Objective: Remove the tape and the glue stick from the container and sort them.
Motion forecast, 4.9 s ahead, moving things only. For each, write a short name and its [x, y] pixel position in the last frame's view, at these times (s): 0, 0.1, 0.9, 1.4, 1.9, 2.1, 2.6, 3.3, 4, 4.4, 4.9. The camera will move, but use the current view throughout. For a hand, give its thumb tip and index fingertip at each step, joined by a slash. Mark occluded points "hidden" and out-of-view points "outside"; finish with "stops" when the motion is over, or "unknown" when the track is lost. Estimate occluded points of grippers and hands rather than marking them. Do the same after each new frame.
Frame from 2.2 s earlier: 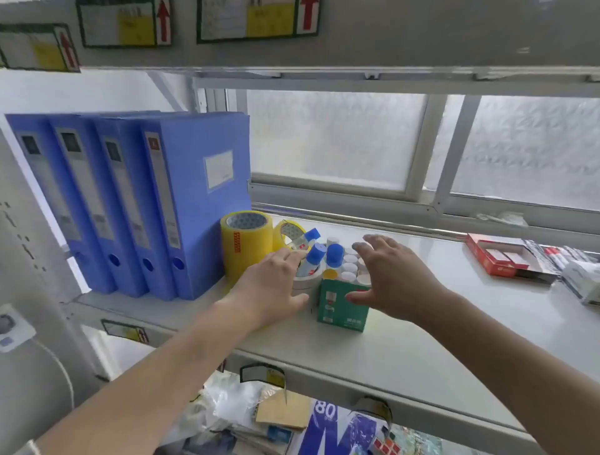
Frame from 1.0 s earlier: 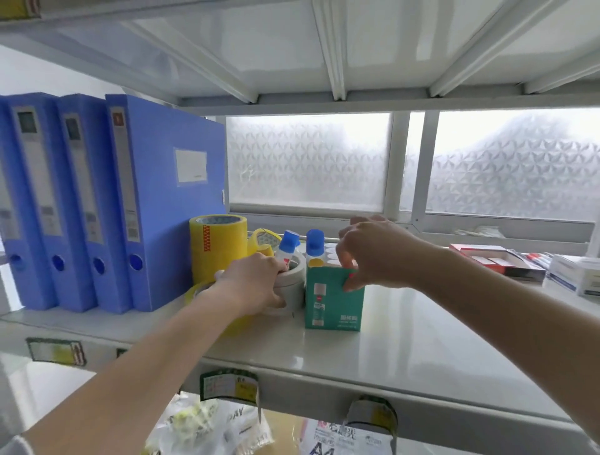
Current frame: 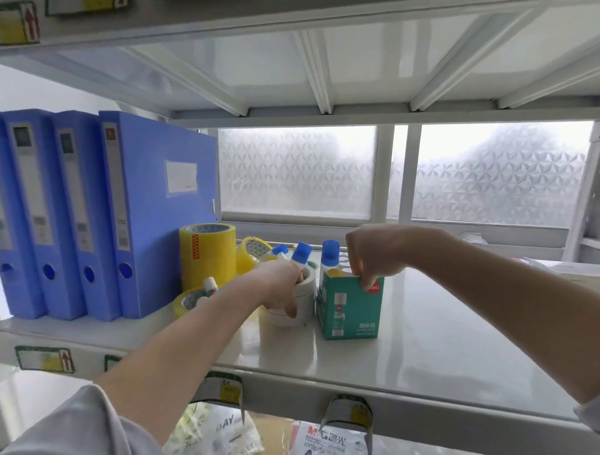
green glue stick box: [351, 305] [369, 307] outside outside outside stops
tall white tape stack holding glue: [292, 300] [305, 302] [528, 318] [587, 326] [598, 321] stops
short white tape stack holding glue sticks: hidden hidden [300, 279] [300, 279] [300, 279] [300, 279] [300, 279] [292, 282] [360, 290] [443, 301] [486, 296]
yellow tape roll holding glue sticks: [192, 304] [192, 304] [192, 304] [192, 304] [192, 304] [192, 304] [192, 304] [217, 315] [300, 312] [406, 319] [488, 330]
bunch of green and white glue sticks: [208, 290] [208, 290] [208, 290] [208, 290] [208, 290] [208, 290] [208, 290] [211, 297] [302, 295] [404, 303] [484, 312]
left hand: [298, 314]/[297, 291] [315, 315]/[313, 290] [564, 334]/[561, 313] outside outside/[594, 269] [487, 298]/[464, 265] [265, 291]/[258, 246] [230, 334]/[211, 278] [320, 331]/[290, 274] [426, 342]/[388, 281] [513, 358]/[461, 292]
right hand: [358, 287]/[354, 267] [377, 289]/[373, 269] outside outside outside [548, 285]/[531, 252] [322, 286]/[335, 252] [270, 291]/[288, 266] [346, 292]/[358, 287] [433, 308]/[442, 293] [469, 295]/[494, 280]

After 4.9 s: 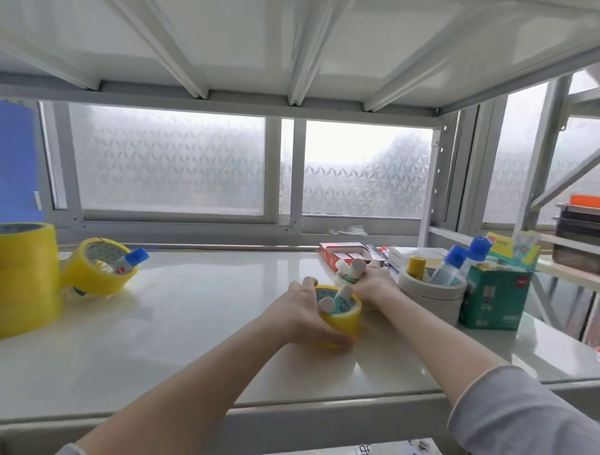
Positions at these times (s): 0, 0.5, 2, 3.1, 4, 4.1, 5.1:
yellow tape roll holding glue sticks: [337, 317] [351, 316] hidden hidden hidden hidden [395, 325]
pair of stacked yellow tape rolls: [23, 265] [23, 265] [23, 265] [11, 264] [99, 271] [121, 273] [314, 278]
yellow tape roll: [26, 315] [26, 315] [26, 315] [22, 320] [110, 333] [132, 333] [325, 340]
yellow tape roll: [98, 267] [98, 267] [98, 267] [108, 277] [196, 297] [218, 299] [358, 293]
clear glue bottle with blue cap: [125, 263] [125, 263] [125, 263] [99, 285] [206, 296] [228, 299] hidden
bunch of green and white glue sticks: [336, 300] [351, 301] hidden hidden hidden hidden [399, 308]
left hand: [351, 342]/[320, 283] [370, 342]/[336, 288] [8, 274]/outside [47, 300]/outside [126, 312]/[80, 275] [145, 313]/[102, 275] [343, 327]/[293, 287]
right hand: [331, 284]/[357, 267] [338, 288]/[366, 272] [118, 270]/[152, 247] [92, 307]/[101, 248] [185, 329]/[188, 271] [210, 332]/[208, 274] [342, 299]/[332, 281]

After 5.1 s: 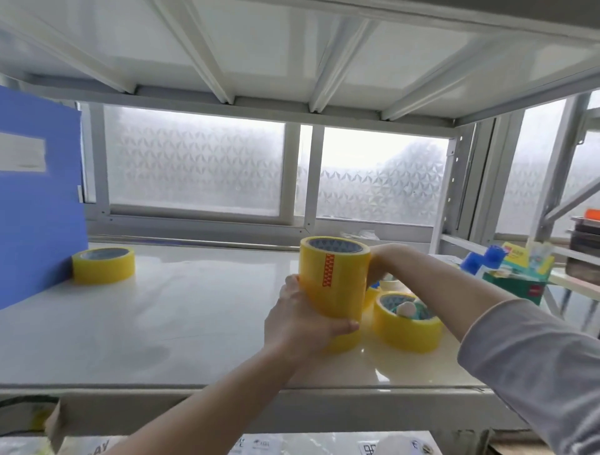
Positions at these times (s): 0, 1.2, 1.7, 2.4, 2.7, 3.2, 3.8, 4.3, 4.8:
yellow tape roll holding glue sticks: [408, 324] [432, 332] [501, 350] [514, 347] stops
pair of stacked yellow tape rolls: [334, 276] [365, 280] [400, 282] [410, 274] [410, 274] [410, 274] [410, 274] [413, 281] [416, 283]
yellow tape roll: [339, 336] [370, 338] [403, 340] [405, 331] stops
yellow tape roll: [372, 294] hidden [354, 280] stops
yellow tape roll: [104, 265] [104, 265] [104, 265] [104, 265] [104, 265] [111, 263] [194, 288] [344, 322] [351, 321]
bunch of green and white glue sticks: [411, 310] hidden [498, 331] [523, 329] stops
left hand: [359, 323]/[312, 284] [390, 326]/[336, 286] [424, 327]/[366, 286] [342, 313]/[328, 292] [141, 272]/[139, 243] [109, 275]/[114, 251] [195, 287]/[201, 278] [350, 322]/[350, 307] [357, 341]/[355, 316]
right hand: [357, 298]/[347, 281] [409, 337]/[382, 296] [493, 368]/[440, 318] [455, 250]/[432, 219] [274, 218]/[279, 197] [145, 292]/[156, 266] [245, 282]/[241, 252] [404, 272]/[395, 241] [412, 302]/[406, 273]

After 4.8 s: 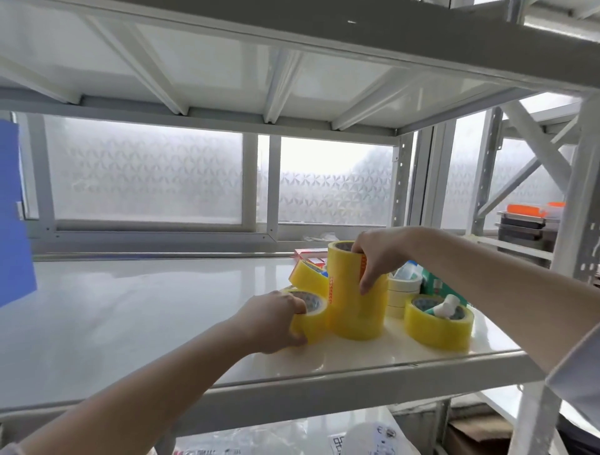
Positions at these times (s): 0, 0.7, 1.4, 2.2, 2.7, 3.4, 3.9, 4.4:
pair of stacked yellow tape rolls: [358, 277] [358, 277] [320, 235] [61, 269] outside outside outside outside
yellow tape roll: [305, 317] [295, 323] [243, 289] outside outside outside stops
left hand: [309, 334]/[309, 312] [323, 329]/[310, 314] [252, 303]/[248, 290] outside outside outside outside outside
right hand: [355, 294]/[352, 269] [359, 298]/[350, 268] [322, 253]/[317, 224] [54, 291]/[60, 262] outside outside outside [23, 262]/[31, 231]

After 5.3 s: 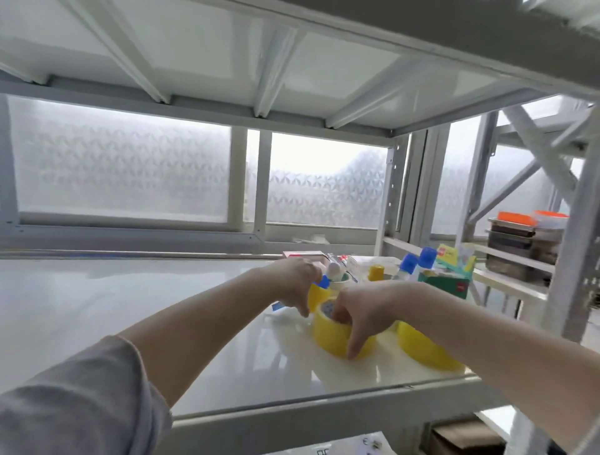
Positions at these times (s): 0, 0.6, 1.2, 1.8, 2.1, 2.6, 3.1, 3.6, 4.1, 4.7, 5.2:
yellow tape roll: [342, 331] [346, 315] [209, 243] outside outside outside outside outside stops
yellow tape roll: [319, 294] [312, 265] [100, 197] outside outside outside outside outside outside stops
left hand: [309, 312]/[319, 277] [311, 274]/[316, 254] [95, 211]/[106, 191] outside outside outside outside outside outside outside outside
right hand: [342, 357]/[344, 330] [341, 339]/[348, 322] [215, 266]/[226, 249] outside outside outside outside outside outside outside outside

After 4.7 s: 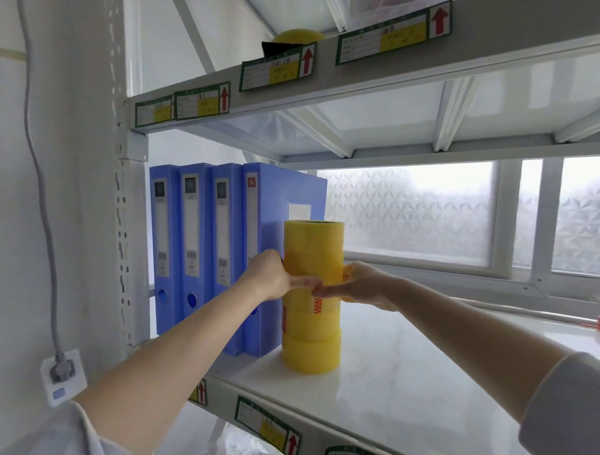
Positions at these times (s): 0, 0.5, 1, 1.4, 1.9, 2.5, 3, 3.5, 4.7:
pair of stacked yellow tape rolls: [312, 311] [312, 310] [312, 311] [311, 311] [313, 312] [341, 319] hidden hidden hidden
yellow tape roll: [314, 235] [314, 235] [313, 237] [312, 237] [314, 238] [341, 245] hidden hidden hidden
yellow tape roll: [314, 264] [313, 265] [313, 266] [312, 266] [313, 267] [340, 278] hidden hidden hidden
left hand: [323, 279]/[291, 271] [325, 317]/[296, 306] [323, 317]/[298, 299] [317, 348]/[297, 330] [322, 351]/[293, 336] outside/[547, 405] outside outside outside
right hand: [311, 295]/[316, 285] [314, 322]/[316, 299] [308, 354]/[311, 319] [306, 358]/[317, 327] [311, 362]/[312, 327] outside unknown

